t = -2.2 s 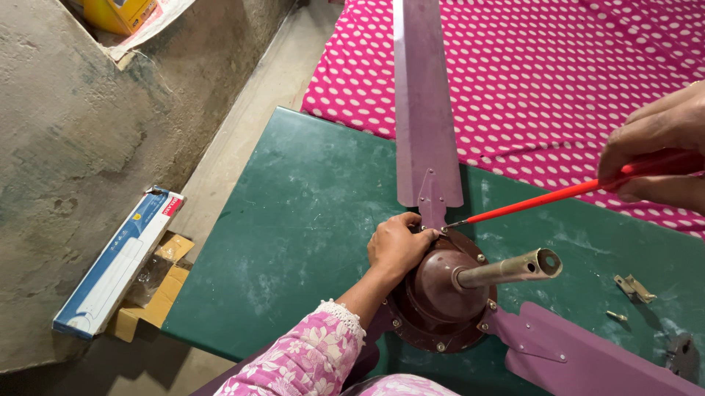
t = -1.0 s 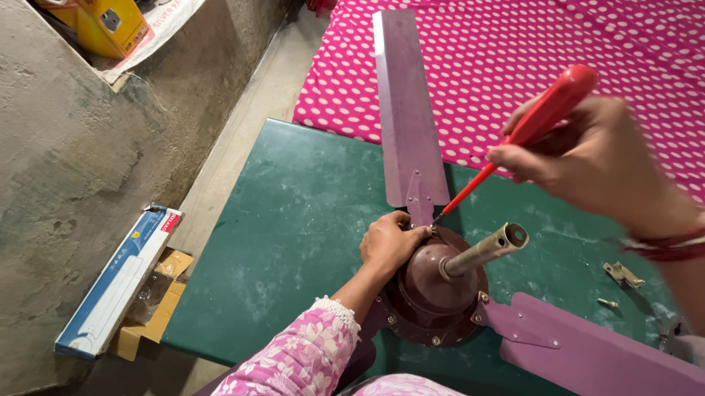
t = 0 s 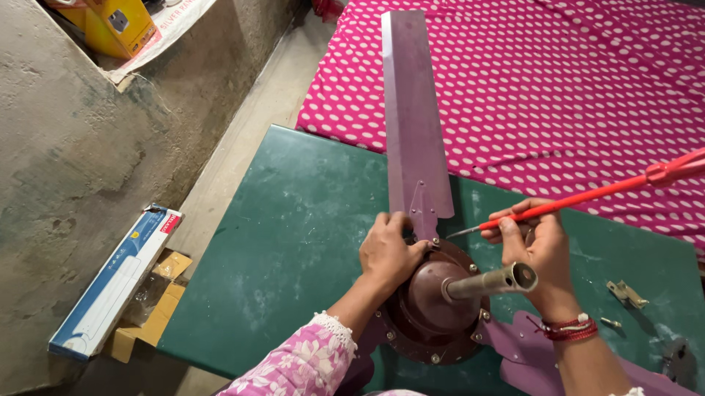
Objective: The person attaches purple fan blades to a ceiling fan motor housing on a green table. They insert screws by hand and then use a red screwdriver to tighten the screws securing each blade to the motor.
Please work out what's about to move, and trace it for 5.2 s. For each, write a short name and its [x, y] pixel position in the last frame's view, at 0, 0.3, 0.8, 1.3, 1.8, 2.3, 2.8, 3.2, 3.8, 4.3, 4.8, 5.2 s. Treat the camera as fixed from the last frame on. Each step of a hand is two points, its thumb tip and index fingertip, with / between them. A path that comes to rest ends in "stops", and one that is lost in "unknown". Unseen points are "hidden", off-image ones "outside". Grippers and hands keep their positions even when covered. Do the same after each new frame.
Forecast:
red screwdriver: [595, 195] [583, 206] [575, 208] [562, 209] [563, 190] [560, 186] [558, 184] [563, 182] [574, 216] [572, 221] [568, 222] [550, 170]
left hand: [429, 242]/[411, 226] [440, 246]/[434, 237] [427, 241]/[429, 231] [428, 240]/[411, 234] stops
right hand: [506, 216]/[513, 207] [505, 222]/[514, 213] [495, 225]/[504, 214] [484, 227]/[492, 216] [473, 227]/[478, 216] [472, 228]/[466, 220] [463, 228]/[461, 225] [466, 228]/[464, 224] [465, 225]/[469, 227] [480, 233]/[486, 230] [469, 239]/[464, 231] [456, 231]/[450, 228]

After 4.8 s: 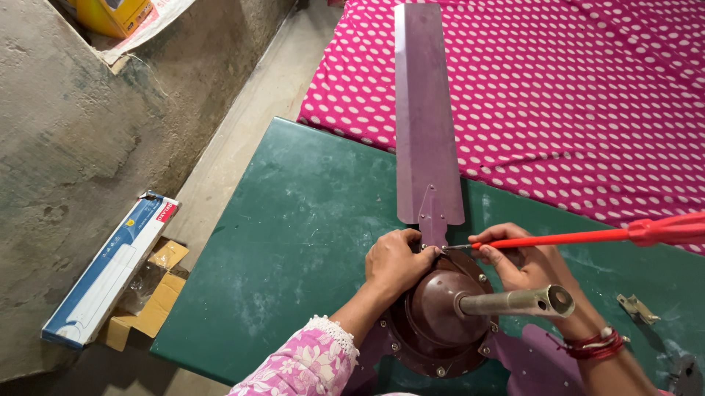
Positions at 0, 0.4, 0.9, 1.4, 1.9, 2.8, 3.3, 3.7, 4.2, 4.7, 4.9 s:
red screwdriver: [589, 236] [573, 181] [583, 203] [598, 224] [572, 201] [562, 172] [552, 177] [569, 192] [546, 185] [548, 170] [550, 178]
left hand: [438, 248]/[419, 237] [441, 250]/[418, 239] [439, 251]/[419, 244] [429, 253]/[417, 236] [424, 252]/[418, 235] [424, 251]/[418, 235] [419, 252]/[417, 236] [418, 250]/[414, 234] [445, 247]/[433, 243] [444, 250]/[434, 243] [430, 250]/[412, 237]
right hand: [483, 248]/[477, 240] [469, 240]/[463, 237] [466, 241]/[465, 238] [477, 242]/[470, 239] [459, 241]/[452, 235] [455, 236]/[448, 231] [448, 242]/[445, 233] [446, 239]/[446, 237] [456, 229]/[458, 220] [592, 164]/[603, 102] [573, 175]/[569, 139]

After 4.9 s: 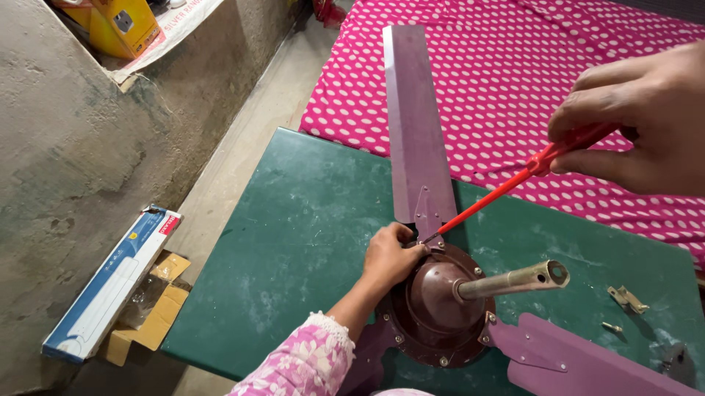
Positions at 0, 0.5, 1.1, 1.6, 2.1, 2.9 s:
red screwdriver: [529, 171] [503, 195] [507, 203] [515, 217] [539, 219] [557, 247]
ceiling fan with purple blades: [441, 299] [441, 299] [440, 298] [442, 298] [443, 298] [425, 283]
left hand: [426, 246]/[409, 235] [420, 249]/[418, 236] [419, 248]/[413, 234] [417, 247]/[416, 234] [413, 246]/[415, 236] [449, 341]/[462, 322]
right hand: [548, 166]/[543, 135] [534, 191]/[518, 189] [541, 203]/[544, 199] [563, 223]/[545, 213] [588, 229]/[571, 222] [613, 250]/[598, 232]

